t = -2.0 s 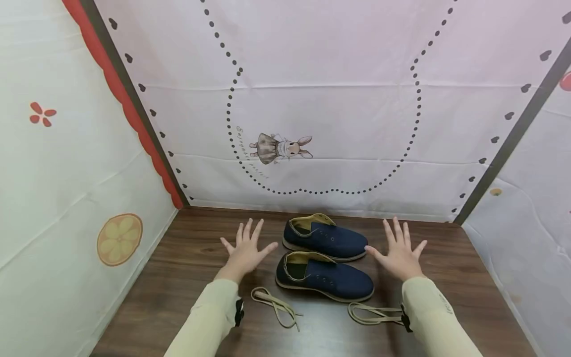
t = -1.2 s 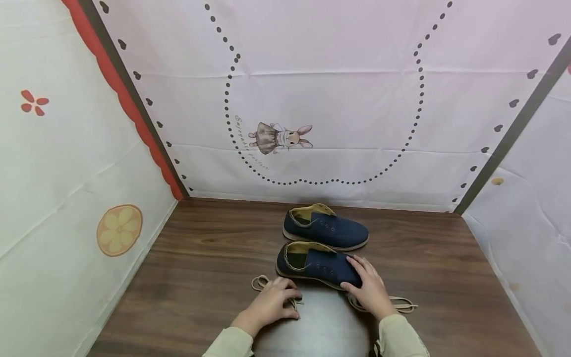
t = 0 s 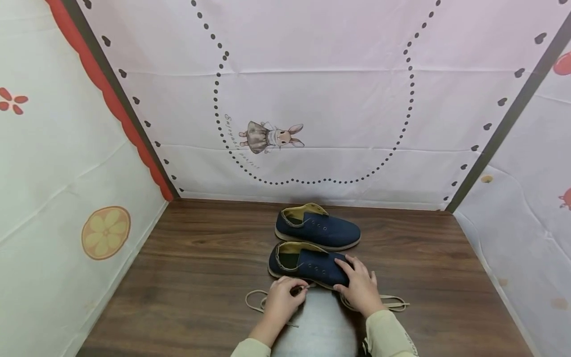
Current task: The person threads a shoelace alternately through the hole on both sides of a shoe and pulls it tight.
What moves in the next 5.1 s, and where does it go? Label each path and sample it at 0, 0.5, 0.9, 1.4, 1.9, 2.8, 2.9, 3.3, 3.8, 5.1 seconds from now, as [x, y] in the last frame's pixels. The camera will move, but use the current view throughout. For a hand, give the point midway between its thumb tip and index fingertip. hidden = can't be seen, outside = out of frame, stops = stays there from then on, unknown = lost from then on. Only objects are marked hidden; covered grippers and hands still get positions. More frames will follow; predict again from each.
beige shoelace: [261, 299] [270, 300] [270, 300] [273, 301] [274, 301] [315, 281] [315, 280] [306, 304] [301, 305] [322, 263]
left hand: [295, 284] [308, 280] [308, 279] [310, 281] [312, 277] [308, 278] [306, 277] [304, 262] [306, 272] [306, 272]
right hand: [323, 270] [322, 271] [320, 270] [314, 268] [316, 265] [322, 254] [322, 251] [315, 245] [309, 265] [329, 197]

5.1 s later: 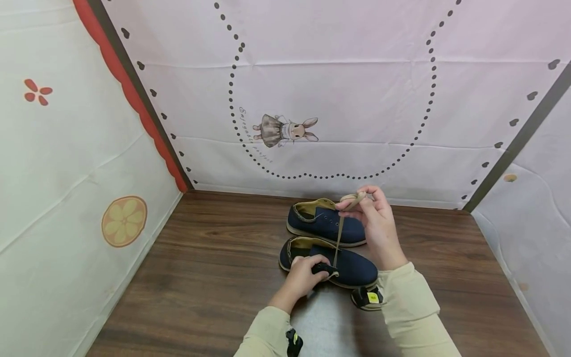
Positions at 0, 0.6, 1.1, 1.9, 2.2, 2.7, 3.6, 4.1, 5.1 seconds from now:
beige shoelace: [336, 260] [335, 257] [332, 261] [330, 278] [333, 275] [332, 281] [332, 280] [331, 278] [331, 266]
left hand: [318, 267] [317, 268] [317, 269] [322, 257] [312, 243] [314, 260] [317, 257] [310, 249] [309, 247]
right hand: [344, 193] [351, 190] [339, 222] [328, 242] [330, 246] [326, 258] [324, 251] [330, 246] [344, 205]

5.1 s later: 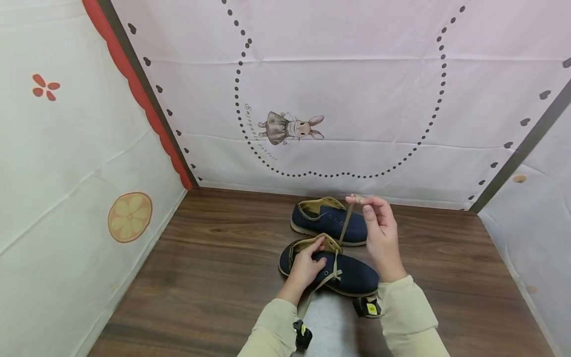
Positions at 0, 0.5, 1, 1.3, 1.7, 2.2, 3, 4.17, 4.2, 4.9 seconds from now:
beige shoelace: [336, 266] [336, 260] [337, 255] [339, 254] [345, 264] [337, 266] [325, 280] [329, 280] [329, 280] [325, 287]
left hand: [313, 246] [313, 246] [314, 246] [311, 243] [318, 276] [297, 270] [264, 298] [310, 266] [310, 266] [311, 274]
right hand: [351, 204] [364, 199] [368, 200] [371, 201] [362, 208] [347, 215] [333, 246] [322, 274] stops

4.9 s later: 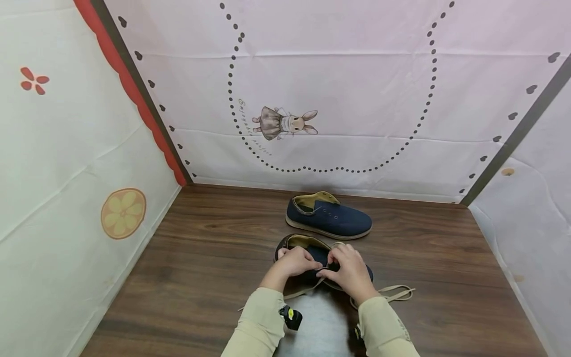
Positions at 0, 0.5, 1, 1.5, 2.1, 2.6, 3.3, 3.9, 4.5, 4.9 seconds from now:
beige shoelace: [319, 281] [326, 274] [326, 269] [324, 269] [321, 266] [321, 266] [321, 273] [308, 264] [315, 266] [322, 272]
left hand: [306, 268] [300, 253] [289, 240] [254, 231] [226, 226] [224, 229] [245, 303] [229, 260] [296, 234] [304, 251]
right hand: [313, 267] [332, 270] [322, 261] [320, 258] unknown

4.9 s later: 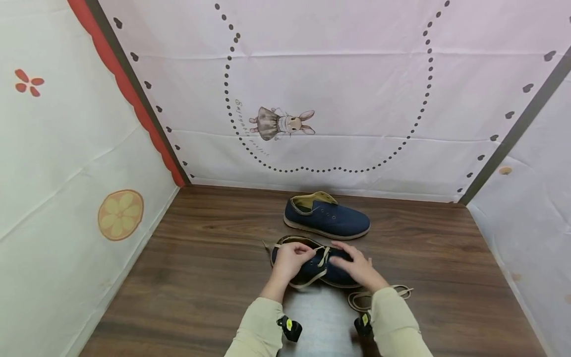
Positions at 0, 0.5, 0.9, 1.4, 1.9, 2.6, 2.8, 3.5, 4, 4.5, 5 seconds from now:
beige shoelace: [319, 273] [320, 270] [321, 269] [321, 266] [319, 259] [321, 251] [321, 252] [323, 255] [322, 261] [323, 262] [318, 262]
left hand: [301, 252] [301, 252] [305, 249] [298, 242] [287, 244] [286, 250] [286, 251] [295, 251] [297, 261] stops
right hand: [317, 249] [315, 245] [314, 245] [311, 241] [312, 216] [308, 199] [308, 200] [302, 222] [302, 250] [304, 255] [301, 259]

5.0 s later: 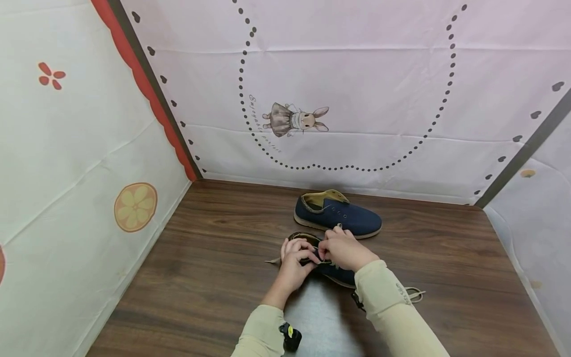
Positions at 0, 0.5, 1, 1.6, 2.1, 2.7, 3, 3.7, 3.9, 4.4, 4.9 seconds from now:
beige shoelace: [328, 261] [332, 261] [334, 249] [334, 250] [326, 250] [319, 255] [318, 256] [316, 257] [317, 259] stops
left hand: [307, 262] [308, 264] [307, 260] [303, 261] [290, 257] [270, 249] [267, 248] [259, 249] [263, 259] [268, 248] [295, 230]
right hand: [312, 257] [310, 246] [321, 244] [328, 261] stops

